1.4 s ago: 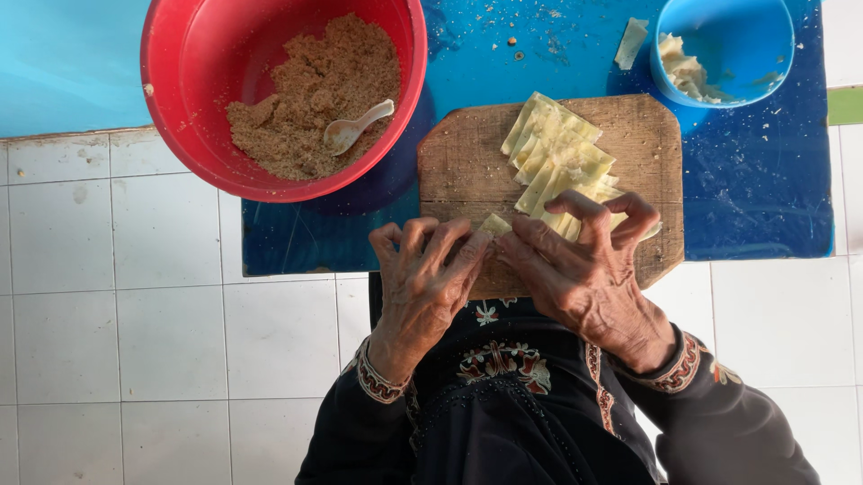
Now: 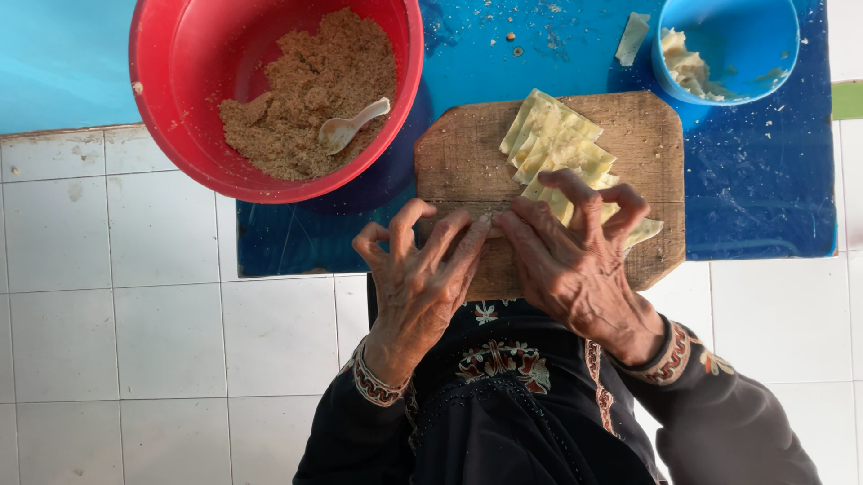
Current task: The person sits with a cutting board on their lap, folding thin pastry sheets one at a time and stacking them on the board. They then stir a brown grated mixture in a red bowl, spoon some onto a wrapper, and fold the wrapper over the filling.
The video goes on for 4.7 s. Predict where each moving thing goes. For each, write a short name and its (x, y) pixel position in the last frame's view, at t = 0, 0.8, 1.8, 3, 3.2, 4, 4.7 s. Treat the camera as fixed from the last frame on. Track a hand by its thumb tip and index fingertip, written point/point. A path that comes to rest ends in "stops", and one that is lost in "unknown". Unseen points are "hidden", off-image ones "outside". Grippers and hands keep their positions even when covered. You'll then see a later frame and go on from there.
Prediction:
small rolled pastry wrapper: (488, 224) (479, 200) (512, 326) hidden hidden hidden hidden
thin pale pastry sheet: hidden hidden (601, 229) (595, 219) (601, 215) (488, 217) (474, 215)
left hand: (479, 246)/(485, 219) (451, 294)/(424, 260) (502, 352)/(489, 318) (567, 289)/(567, 234) (567, 289)/(565, 252) (464, 266)/(466, 247) (486, 259)/(455, 232)
right hand: (518, 238)/(504, 212) (486, 210)/(478, 173) (526, 342)/(521, 322) (603, 265)/(615, 242) (646, 222)/(646, 210) (491, 266)/(488, 238) (371, 121)/(382, 105)

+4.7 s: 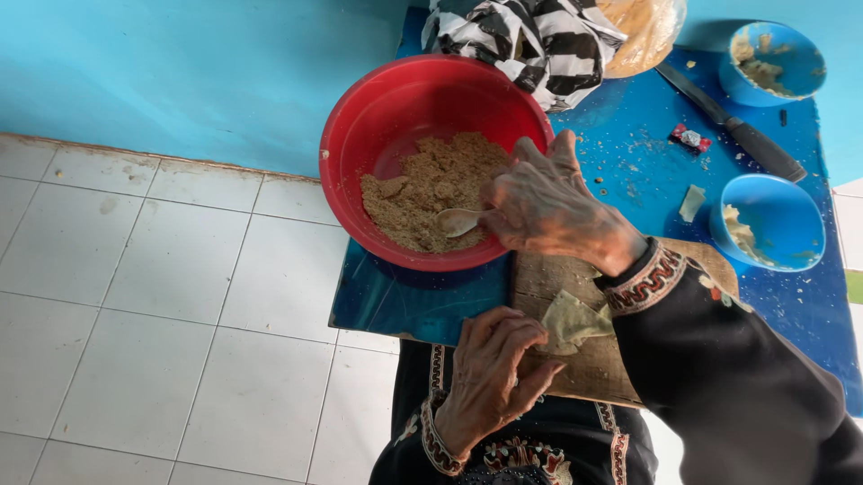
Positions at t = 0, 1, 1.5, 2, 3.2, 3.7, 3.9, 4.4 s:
white plastic spoon: (468, 220) (513, 215) (596, 318) (588, 330) (462, 215) stops
left hand: (562, 366)/(542, 336) (559, 367)/(541, 337) (540, 362)/(519, 334) (531, 358)/(525, 337) (532, 355)/(527, 339) (533, 355)/(518, 333) (531, 357)/(527, 344) (532, 352)/(530, 345)
right hand: (487, 228)/(498, 218) (553, 202)/(552, 211) (632, 322)/(628, 307) (625, 353)/(618, 321) (608, 345)/(621, 325) (587, 350)/(592, 334) (590, 348)/(588, 332) (576, 349)/(586, 333)

